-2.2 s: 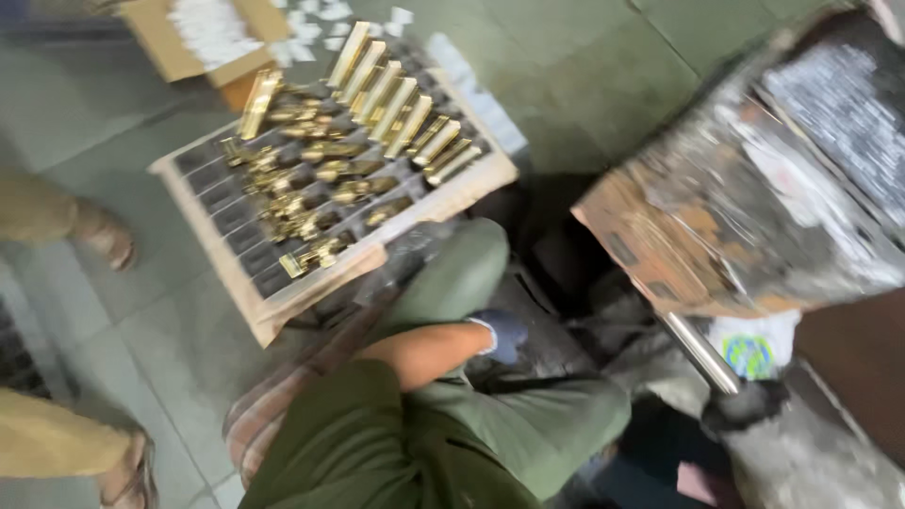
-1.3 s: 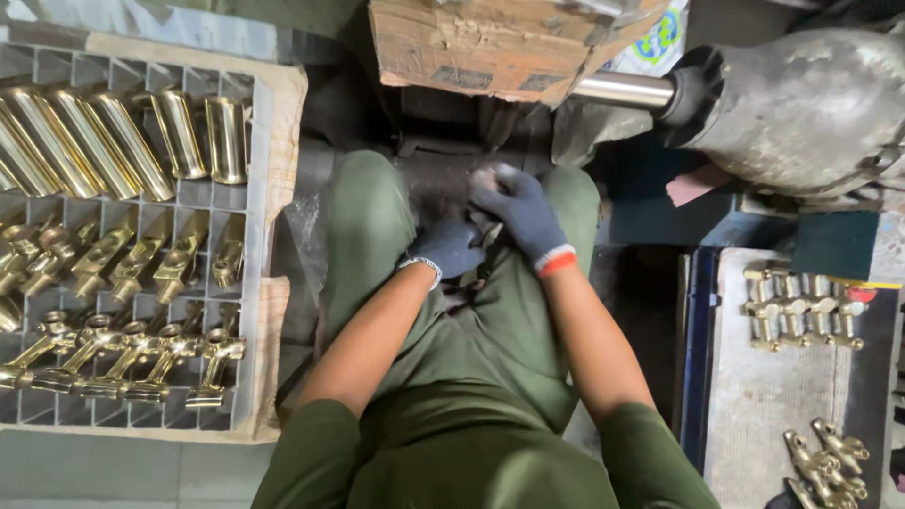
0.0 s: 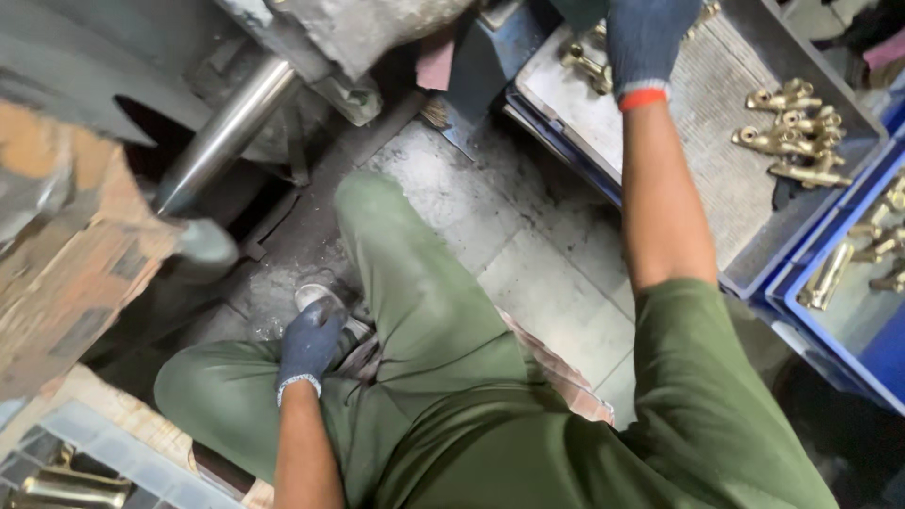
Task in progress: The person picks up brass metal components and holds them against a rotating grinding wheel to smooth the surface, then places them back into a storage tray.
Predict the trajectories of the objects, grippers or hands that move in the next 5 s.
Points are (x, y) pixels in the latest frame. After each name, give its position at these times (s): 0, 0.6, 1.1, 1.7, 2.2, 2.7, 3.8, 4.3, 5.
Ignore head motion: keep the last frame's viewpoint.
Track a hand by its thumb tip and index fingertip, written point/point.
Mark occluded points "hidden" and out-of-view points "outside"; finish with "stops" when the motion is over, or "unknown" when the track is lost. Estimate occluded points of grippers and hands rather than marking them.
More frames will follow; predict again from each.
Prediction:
cross-shaped brass faucet body: (588, 68) (621, 66) (637, 103) (258, 343) (183, 256) (190, 227) (186, 236) (192, 207) (213, 216)
left hand: (340, 311)/(328, 302) (348, 306)/(333, 295) (357, 284)/(340, 265) (298, 327)/(290, 310) (215, 226)/(226, 226) (223, 212)/(155, 194) (213, 234)/(219, 203) (219, 197)/(232, 190) (307, 200)/(320, 197)

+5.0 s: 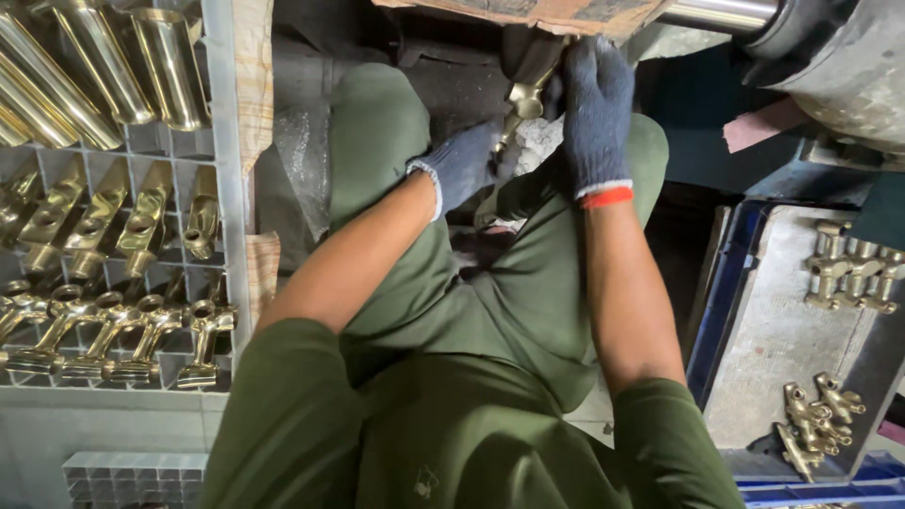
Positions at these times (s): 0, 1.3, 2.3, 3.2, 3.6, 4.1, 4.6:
cross-shaped brass faucet body: (526, 99) (513, 157) (517, 161) (481, 138) (504, 222) (490, 84) (527, 104)
left hand: (504, 124)/(516, 133) (431, 158)/(444, 133) (448, 134)/(459, 148) (447, 132)/(426, 83) (484, 223)/(482, 171) (436, 62)/(438, 68) (518, 133)/(508, 69)
right hand: (579, 46)/(560, 66) (602, 153)/(573, 137) (594, 150)/(561, 145) (547, 138)/(548, 112) (564, 220)/(557, 172) (562, 89)/(548, 86) (530, 90)/(523, 93)

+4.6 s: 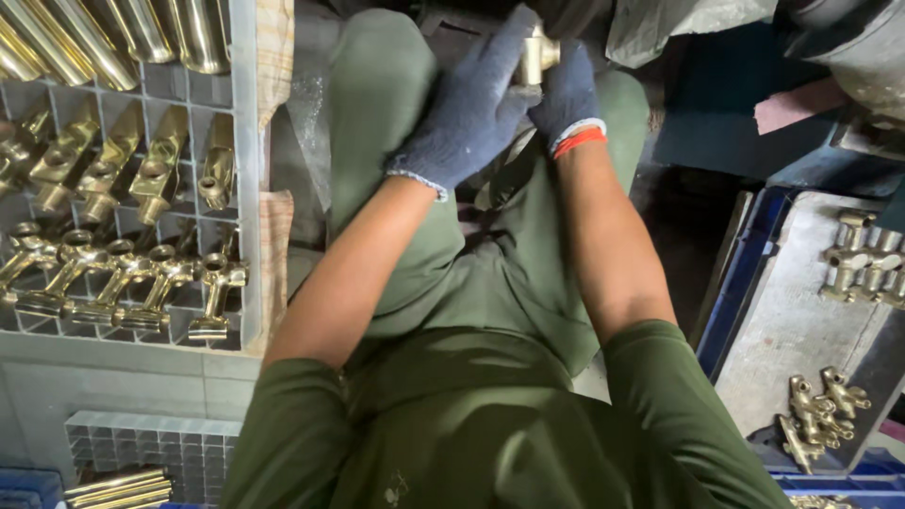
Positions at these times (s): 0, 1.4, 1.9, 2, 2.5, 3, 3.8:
cross-shaped brass faucet body: (534, 59) (548, 41) (531, 57) (523, 60) (529, 65) (518, 110) (520, 33)
left hand: (531, 79)/(524, 3) (500, 7)/(501, 15) (498, 72)/(516, 77) (503, 83)/(517, 90) (520, 112)/(511, 136) (475, 142)/(462, 140) (446, 38)/(451, 13)
right hand: (535, 52)/(526, 56) (596, 38)/(586, 44) (562, 46)/outside (562, 28)/(576, 4) (553, 37)/(552, 13) (568, 89)/(563, 79) (590, 23)/(570, 32)

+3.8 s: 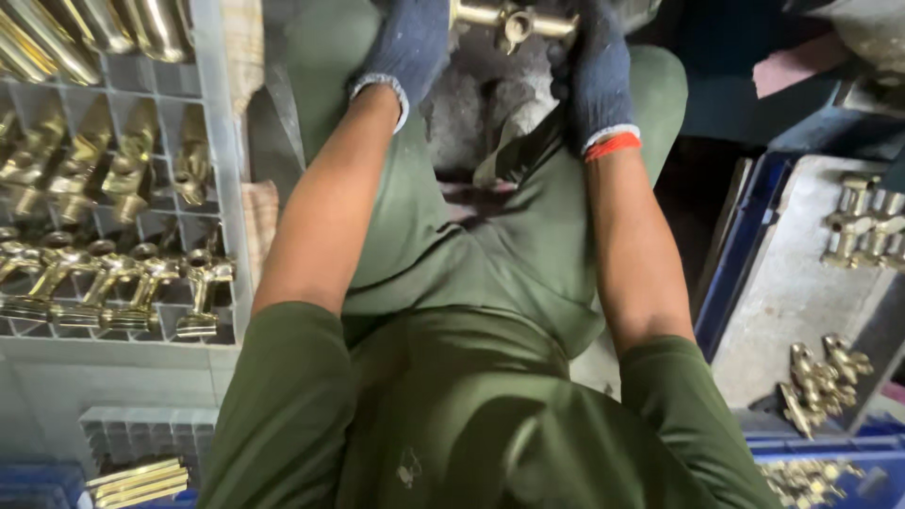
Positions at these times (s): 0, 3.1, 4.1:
cross-shaped brass faucet body: (515, 23) (472, 34) (442, 19)
left hand: (438, 32)/(441, 4) (398, 44)/(390, 43) (363, 1)/(367, 2)
right hand: (589, 7)/(568, 19) (555, 18)/(534, 41) (527, 29)/(511, 53)

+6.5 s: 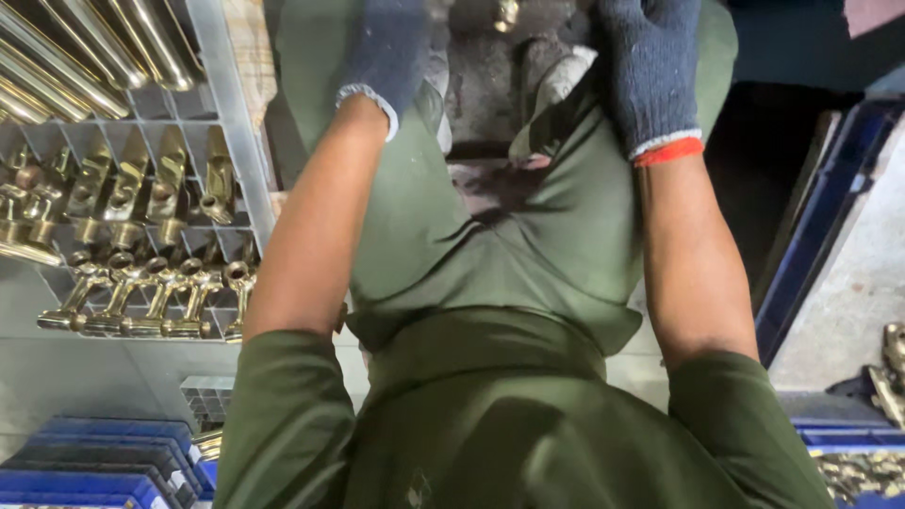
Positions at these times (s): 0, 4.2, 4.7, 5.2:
cross-shaped brass faucet body: (505, 11) hidden (570, 37) (589, 38)
left hand: (418, 30)/(424, 18) (475, 13)/(486, 32) unknown

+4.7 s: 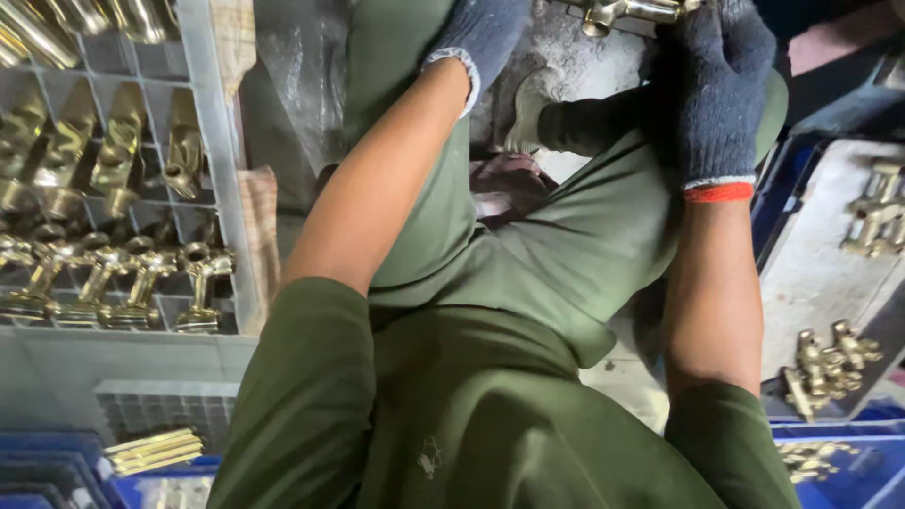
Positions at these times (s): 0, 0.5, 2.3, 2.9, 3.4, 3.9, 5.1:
cross-shaped brass faucet body: (605, 10) (608, 14) outside (523, 138) (525, 164) (528, 186) (486, 23)
right hand: (697, 10)/(675, 34) outside/(667, 30) outside/(666, 31) (532, 235)/(559, 186) (530, 250)/(580, 199) (535, 243)/(580, 177) (575, 49)/outside

